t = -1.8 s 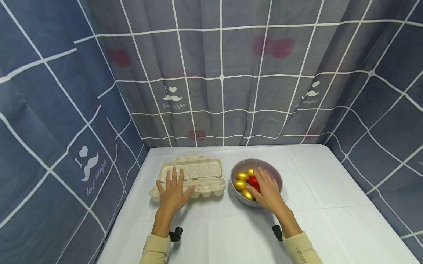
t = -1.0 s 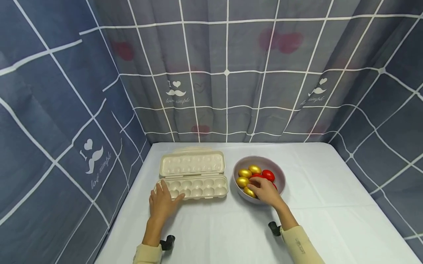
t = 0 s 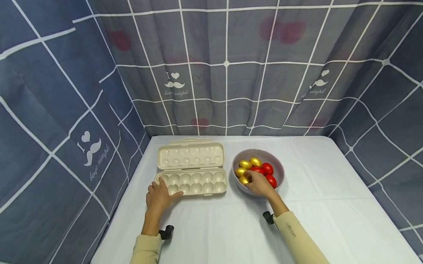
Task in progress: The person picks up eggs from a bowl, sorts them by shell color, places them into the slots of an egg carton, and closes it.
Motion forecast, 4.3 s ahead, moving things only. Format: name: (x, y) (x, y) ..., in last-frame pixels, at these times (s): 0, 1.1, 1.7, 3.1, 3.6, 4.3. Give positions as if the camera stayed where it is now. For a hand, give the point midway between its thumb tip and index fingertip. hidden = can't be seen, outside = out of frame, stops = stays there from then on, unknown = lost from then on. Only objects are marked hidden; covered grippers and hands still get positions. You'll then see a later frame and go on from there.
gold egg: (245, 180) (208, 174) (190, 176) (185, 176) stops
right hand: (244, 182) (206, 176) (186, 177) (184, 175) (201, 176) (248, 170)

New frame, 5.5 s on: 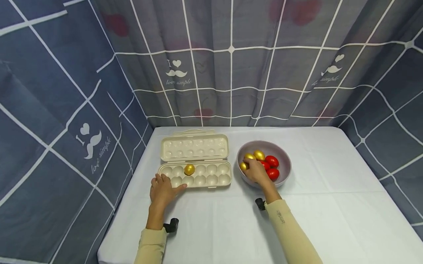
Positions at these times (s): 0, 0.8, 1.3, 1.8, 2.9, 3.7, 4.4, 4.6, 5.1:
gold egg: (245, 166) (241, 156) (210, 167) (202, 168) stops
right hand: (243, 166) (239, 156) (205, 168) (198, 169) (200, 169) (244, 158) (254, 161) (251, 161) (244, 161)

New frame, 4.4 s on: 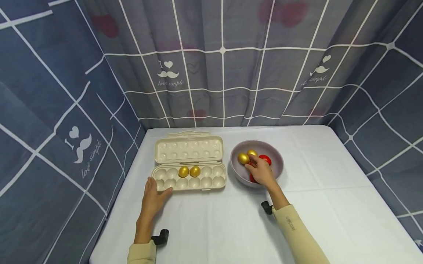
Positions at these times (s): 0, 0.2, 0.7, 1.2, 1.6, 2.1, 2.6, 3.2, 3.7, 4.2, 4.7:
gold egg: (243, 158) (243, 158) (238, 161) (238, 161) (239, 152) (220, 156) (208, 165) (206, 171) stops
right hand: (247, 161) (244, 160) (238, 161) (235, 162) (236, 152) (217, 155) (205, 167) (202, 171) (203, 170) (228, 151) (254, 151)

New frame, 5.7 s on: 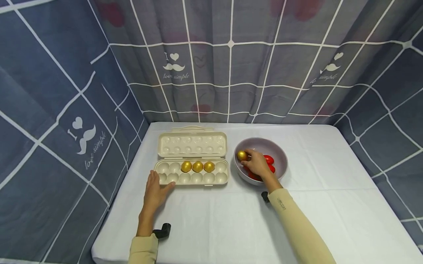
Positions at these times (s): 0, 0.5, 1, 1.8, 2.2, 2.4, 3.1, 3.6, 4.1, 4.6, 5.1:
gold egg: (242, 155) (241, 157) (244, 152) (224, 156) (219, 164) stops
right hand: (242, 157) (240, 159) (243, 153) (222, 158) (217, 165) (217, 166) (218, 169) (222, 160) (244, 155) (252, 157) (246, 159)

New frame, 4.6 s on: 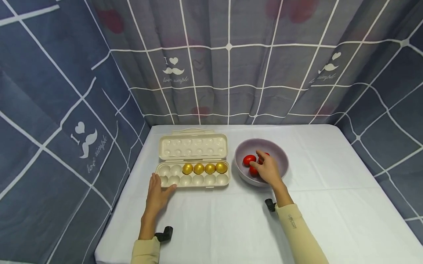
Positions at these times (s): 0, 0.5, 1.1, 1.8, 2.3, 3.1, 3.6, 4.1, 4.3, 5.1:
red egg: (249, 161) (246, 161) (242, 163) (244, 155) (214, 167) (189, 178) (185, 179) stops
right hand: (252, 158) (246, 160) (241, 164) (241, 156) (212, 168) (185, 180) (181, 181) (182, 181) (183, 185) (219, 174)

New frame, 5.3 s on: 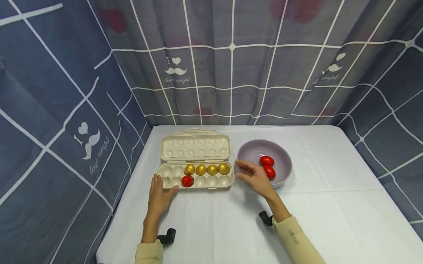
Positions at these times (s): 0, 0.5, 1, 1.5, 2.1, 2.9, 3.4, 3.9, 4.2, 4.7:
red egg: (256, 172) (256, 172) (255, 171) (249, 170) (246, 168) (248, 163) (250, 160) (233, 164) (216, 173) (202, 179)
right hand: (235, 171) (256, 168) (255, 167) (247, 168) (244, 168) (248, 162) (251, 159) (231, 165) (212, 174) (198, 180)

